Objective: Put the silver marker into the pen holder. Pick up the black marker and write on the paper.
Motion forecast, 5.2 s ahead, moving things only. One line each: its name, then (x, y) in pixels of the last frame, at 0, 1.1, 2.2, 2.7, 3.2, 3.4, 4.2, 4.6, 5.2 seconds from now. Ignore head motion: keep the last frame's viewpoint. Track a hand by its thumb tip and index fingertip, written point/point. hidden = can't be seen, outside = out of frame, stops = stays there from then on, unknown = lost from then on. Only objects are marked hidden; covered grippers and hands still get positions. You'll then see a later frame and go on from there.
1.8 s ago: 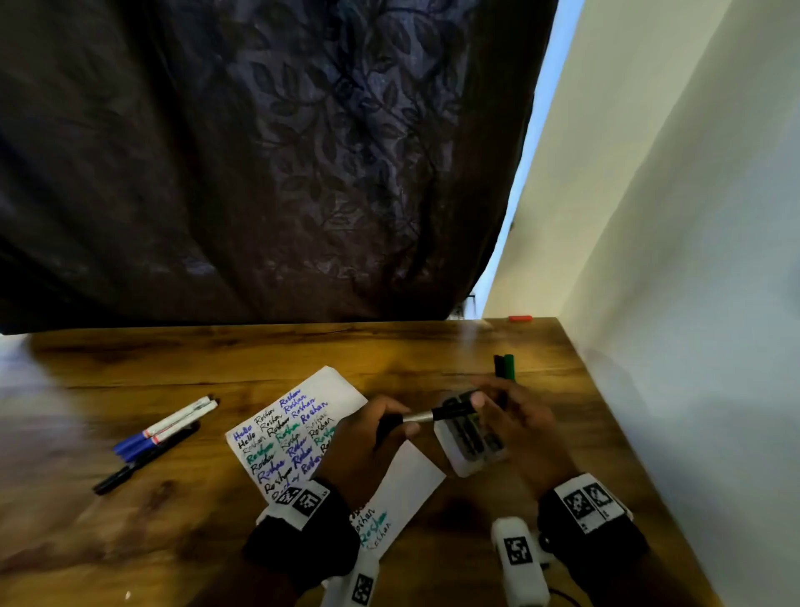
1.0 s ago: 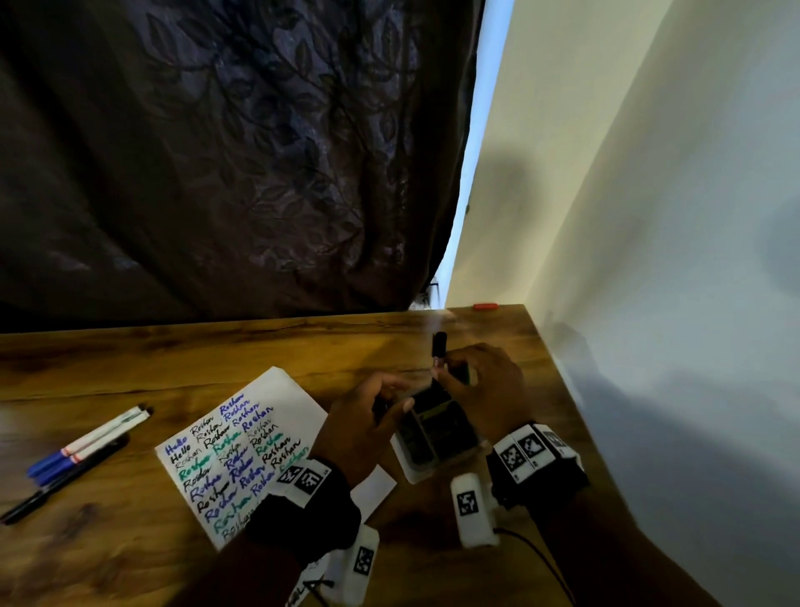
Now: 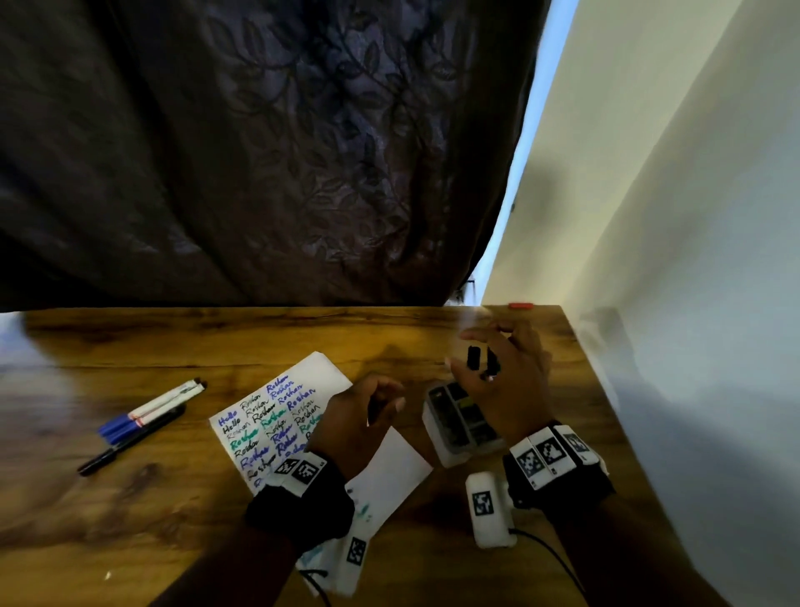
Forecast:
black marker: (132, 439) (128, 446) (363, 437) (445, 386) (368, 450) (370, 457) stops
left hand: (401, 400)/(401, 388) (127, 473)/(109, 463) (315, 438)/(329, 448) (255, 395)/(273, 408) (325, 474)/(317, 434) stops
right hand: (448, 364)/(462, 342) (293, 406)/(289, 406) (353, 397)/(325, 427) (427, 360)/(409, 370) (350, 451)/(351, 439) (354, 461)/(353, 449) (354, 467)/(358, 460) (353, 469)/(358, 461) (355, 462)/(360, 457)

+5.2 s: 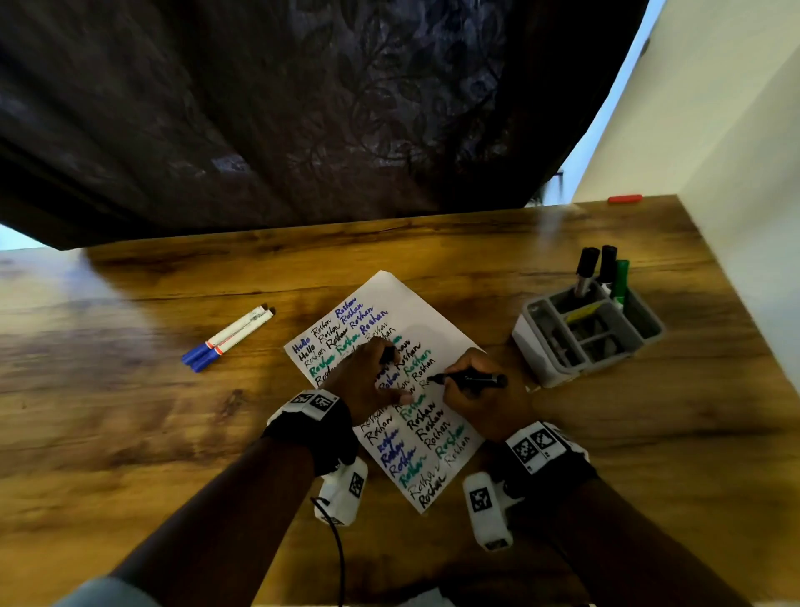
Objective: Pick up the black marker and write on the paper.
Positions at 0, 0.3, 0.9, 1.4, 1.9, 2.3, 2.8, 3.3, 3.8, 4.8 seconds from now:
black marker: (469, 379) (468, 378) (472, 376) (475, 376) (478, 377) (483, 370) (483, 356) (460, 333) (449, 358) (509, 304)
left hand: (412, 396)/(397, 358) (411, 396)/(397, 358) (411, 397)/(397, 360) (413, 397)/(397, 359) (412, 397)/(396, 360) (412, 397)/(397, 359) (387, 354)/(387, 354) (402, 375)/(399, 361) (411, 384)/(414, 378) (468, 325)/(479, 311)
right hand: (447, 383)/(452, 378) (446, 381)/(453, 376) (448, 380)/(456, 372) (451, 377)/(460, 371) (455, 376)/(463, 370) (459, 370)/(467, 365) (463, 355)/(467, 353) (434, 337)/(434, 342) (427, 366)/(433, 367) (503, 298)/(490, 330)

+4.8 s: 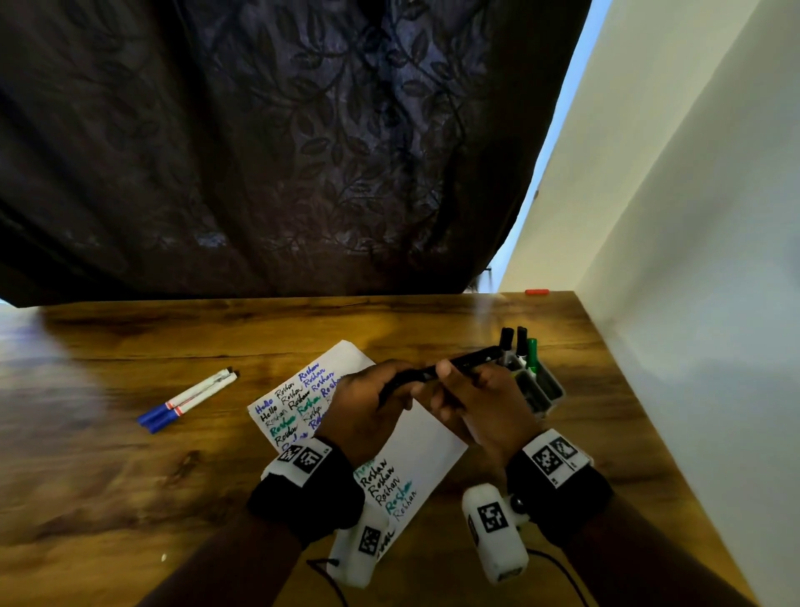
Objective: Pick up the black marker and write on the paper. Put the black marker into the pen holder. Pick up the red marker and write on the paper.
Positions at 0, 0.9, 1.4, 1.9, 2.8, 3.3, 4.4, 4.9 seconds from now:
black marker: (448, 367) (506, 337) (472, 356) stops
white marker with blue cap: (194, 403) (194, 403) (194, 403) (194, 403) (201, 407) (328, 389) (454, 387) (420, 428)
left hand: (416, 383)/(425, 372) (471, 356)/(462, 373) (440, 371)/(434, 394) (408, 375)/(406, 397) (198, 416)/(186, 392) (304, 397)/(310, 396) (337, 405)/(350, 402) (364, 428)/(356, 411)
right hand: (442, 361)/(433, 387) (502, 344)/(510, 340) (471, 362)/(477, 368) (468, 346)/(486, 311) (332, 407)/(334, 381) (336, 408)/(339, 375) (447, 349)/(448, 382) (395, 424)/(396, 424)

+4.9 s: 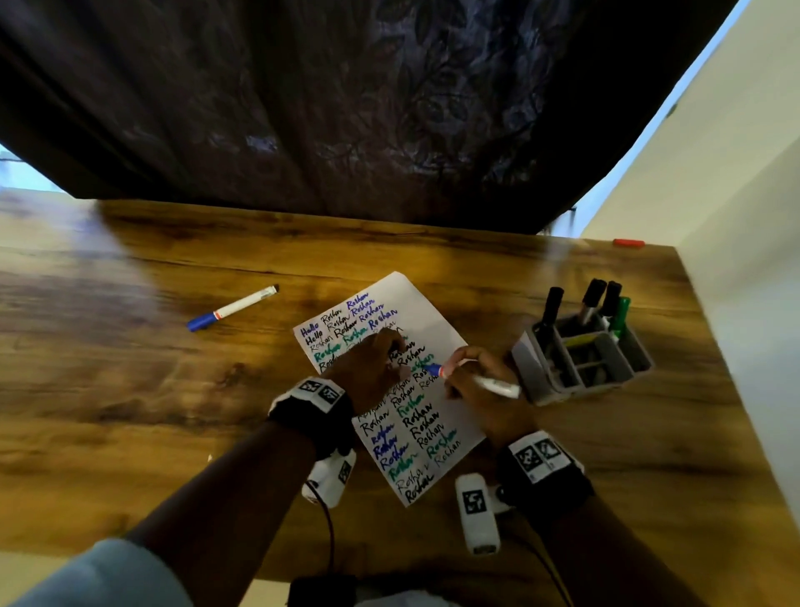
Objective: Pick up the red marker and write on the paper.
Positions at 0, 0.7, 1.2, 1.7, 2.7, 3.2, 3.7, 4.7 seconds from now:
white marker with blue cap: (472, 379) (469, 400) (468, 401) (476, 398) (478, 399) (481, 396) (484, 394) (491, 347)
left hand: (410, 369)/(403, 351) (415, 392)/(398, 344) (415, 393)/(398, 345) (416, 392)/(399, 346) (415, 393)/(397, 346) (416, 392)/(397, 345) (416, 392)/(398, 346) (389, 345)/(396, 343)
right hand: (446, 371)/(448, 371) (442, 401)/(448, 391) (440, 402)/(446, 392) (448, 398)/(453, 393) (449, 389)/(462, 395) (454, 391)/(458, 385) (457, 391)/(459, 383) (466, 342)/(467, 347)

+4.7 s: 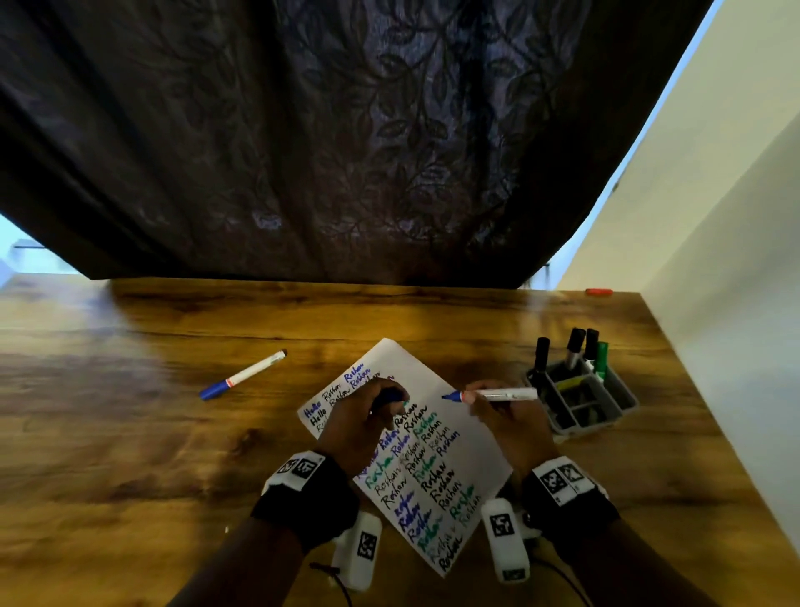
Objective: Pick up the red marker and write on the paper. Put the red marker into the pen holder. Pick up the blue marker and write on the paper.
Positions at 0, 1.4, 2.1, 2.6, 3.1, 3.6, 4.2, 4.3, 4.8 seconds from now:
white marker with blue cap: (492, 394) (506, 360) (571, 378) (558, 368) (540, 374) stops
white marker with blue cap: (244, 374) (244, 374) (244, 374) (244, 374) (244, 374) (244, 374) (245, 379) (248, 382) (434, 385)
left hand: (399, 400)/(406, 397) (471, 395)/(483, 388) (584, 364)/(559, 367) (559, 372)/(549, 370) (534, 379)/(522, 382) (421, 386)/(415, 389) (229, 393)/(223, 372) (231, 396)/(221, 376) (413, 394)/(420, 394)
right hand: (469, 392)/(470, 397) (488, 359)/(493, 376) (568, 385)/(560, 366) (556, 376)/(560, 369) (560, 373)/(562, 358) (476, 380)/(473, 366) (415, 405)/(413, 395) (418, 407)/(416, 397) (425, 399)/(425, 366)

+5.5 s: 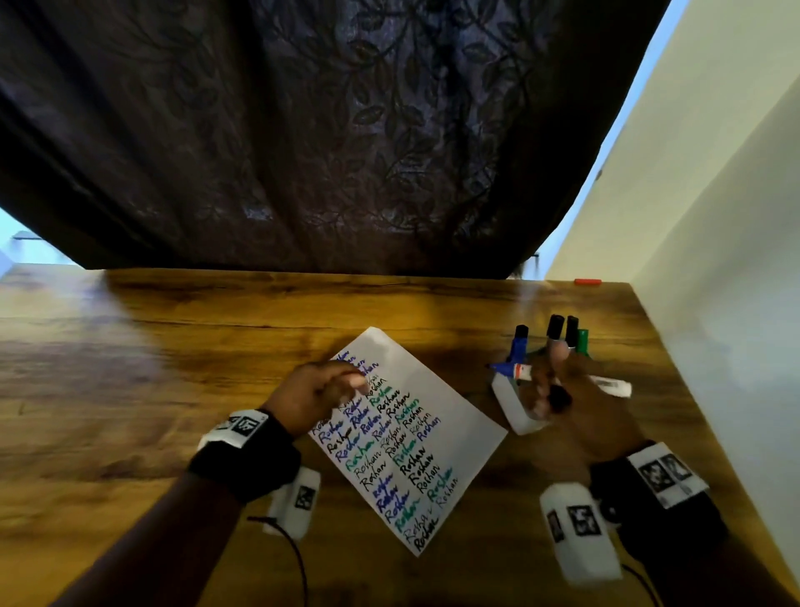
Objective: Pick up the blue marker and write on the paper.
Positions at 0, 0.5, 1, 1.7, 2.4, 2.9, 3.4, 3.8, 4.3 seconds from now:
white marker with blue cap: (561, 379) (472, 425) (475, 439) (470, 441) (476, 440) (477, 438) (482, 434) stops
left hand: (362, 374)/(369, 389) (424, 446)/(413, 417) (421, 431)/(410, 417) stops
right hand: (557, 346)/(544, 390) (448, 428)/(451, 416) (452, 443)/(451, 437) (447, 447)/(449, 442) (453, 444)/(454, 438) (452, 441)/(457, 437) (456, 436)/(458, 431) stops

